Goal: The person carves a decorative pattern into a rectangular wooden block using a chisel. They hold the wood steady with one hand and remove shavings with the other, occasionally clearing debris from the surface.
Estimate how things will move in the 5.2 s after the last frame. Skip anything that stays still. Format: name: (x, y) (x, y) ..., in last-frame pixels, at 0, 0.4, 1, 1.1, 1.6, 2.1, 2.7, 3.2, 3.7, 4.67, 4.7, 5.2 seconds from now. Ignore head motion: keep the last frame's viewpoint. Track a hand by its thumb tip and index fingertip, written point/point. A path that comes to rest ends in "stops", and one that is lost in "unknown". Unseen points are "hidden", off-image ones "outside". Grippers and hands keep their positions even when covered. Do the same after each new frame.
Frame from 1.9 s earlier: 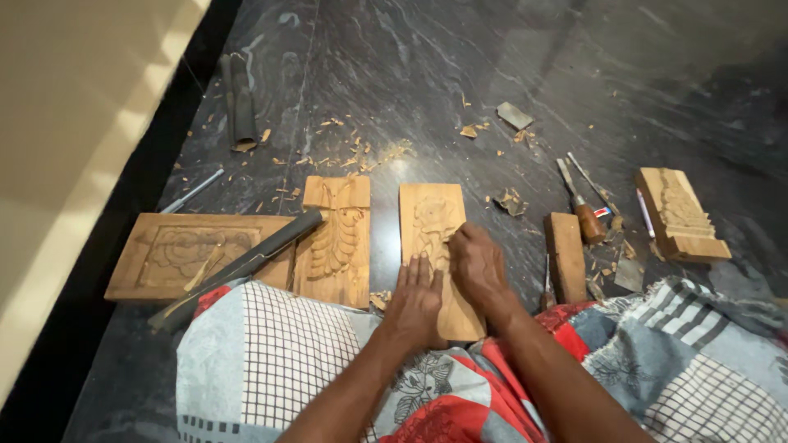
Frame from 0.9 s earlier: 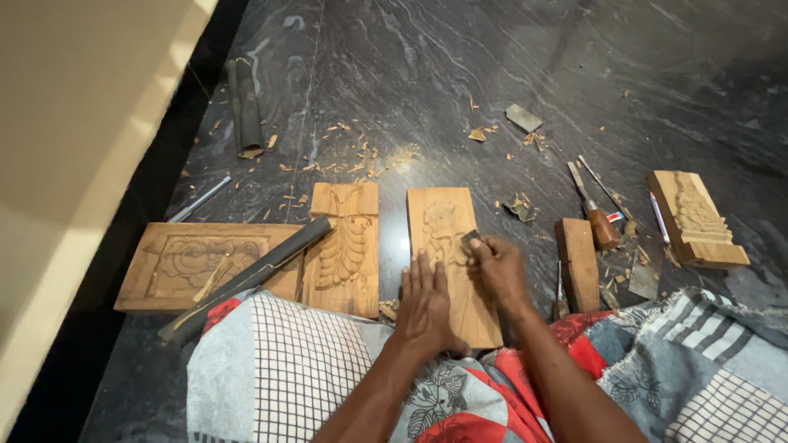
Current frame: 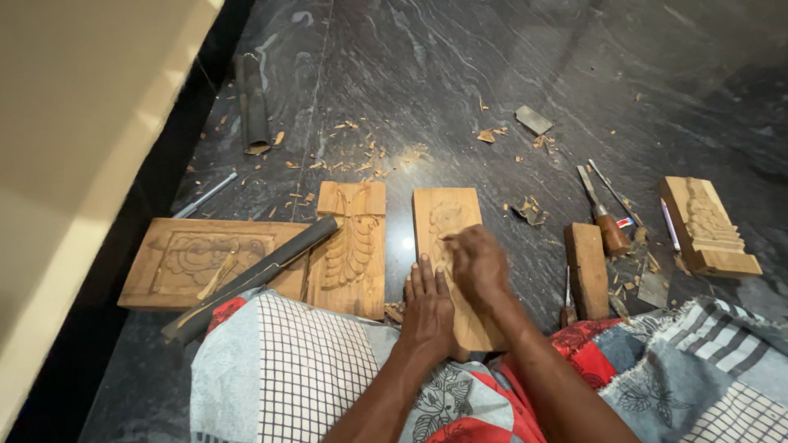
small folded sandpaper piece: (448, 240) (439, 237) (439, 236) (439, 237) (442, 238) (443, 242) (444, 236) (445, 242) (499, 240) (444, 237) (445, 236) (443, 249)
right hand: (453, 243)/(451, 240) (444, 260)/(440, 248) (447, 266)/(441, 243) (447, 259)/(442, 239) (448, 264)/(444, 249) (440, 253)/(438, 240) (446, 250)/(439, 235) (440, 252)/(436, 241) (510, 229)/(502, 234) (445, 251)/(445, 246) stops

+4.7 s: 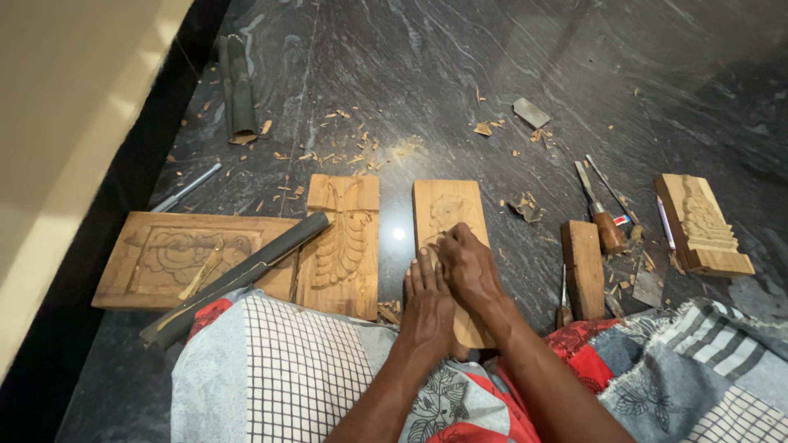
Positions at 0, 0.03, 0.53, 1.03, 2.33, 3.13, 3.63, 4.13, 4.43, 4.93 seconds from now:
small folded sandpaper piece: (441, 237) (441, 237) (439, 250) (445, 250) (449, 240) (442, 237) (485, 230) (447, 244) stops
left hand: (459, 353)/(432, 261) (459, 354)/(432, 262) (461, 352)/(434, 262) (464, 350)/(437, 261) (452, 339)/(441, 271) (456, 338)/(448, 282) (462, 353)/(432, 272) (459, 355)/(431, 272) (456, 348)/(429, 272) (449, 332)/(437, 274)
right hand: (441, 252)/(441, 246) (441, 253)/(440, 247) (443, 251)/(441, 246) (451, 247)/(451, 247) (446, 247)/(450, 238) (447, 244)/(452, 244) (488, 229)/(490, 232) (446, 249)/(448, 242) (437, 247)/(443, 247) (442, 246)/(444, 239)

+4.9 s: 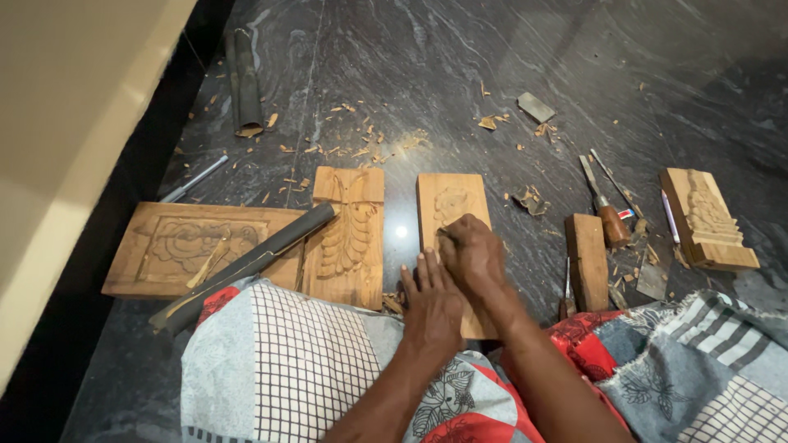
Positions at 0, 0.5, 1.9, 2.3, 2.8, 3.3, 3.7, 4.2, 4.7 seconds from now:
small folded sandpaper piece: (446, 233) (440, 232) hidden hidden (511, 226) (448, 228) (446, 243) hidden hidden
left hand: (451, 322)/(439, 265) (451, 323)/(447, 263) (464, 343)/(452, 279) (467, 334)/(456, 276) (460, 341)/(447, 274) (452, 318)/(448, 277) (448, 307)/(447, 269) (448, 313)/(446, 268) (455, 312)/(454, 296)
right hand: (444, 237)/(446, 230) (442, 232)/(442, 229) (442, 233)/(442, 228) (440, 228)/(439, 222) (504, 230)/(504, 237) (448, 246)/(448, 238) (454, 242)/(450, 236) (434, 228)/(440, 229) (439, 236)/(445, 237)

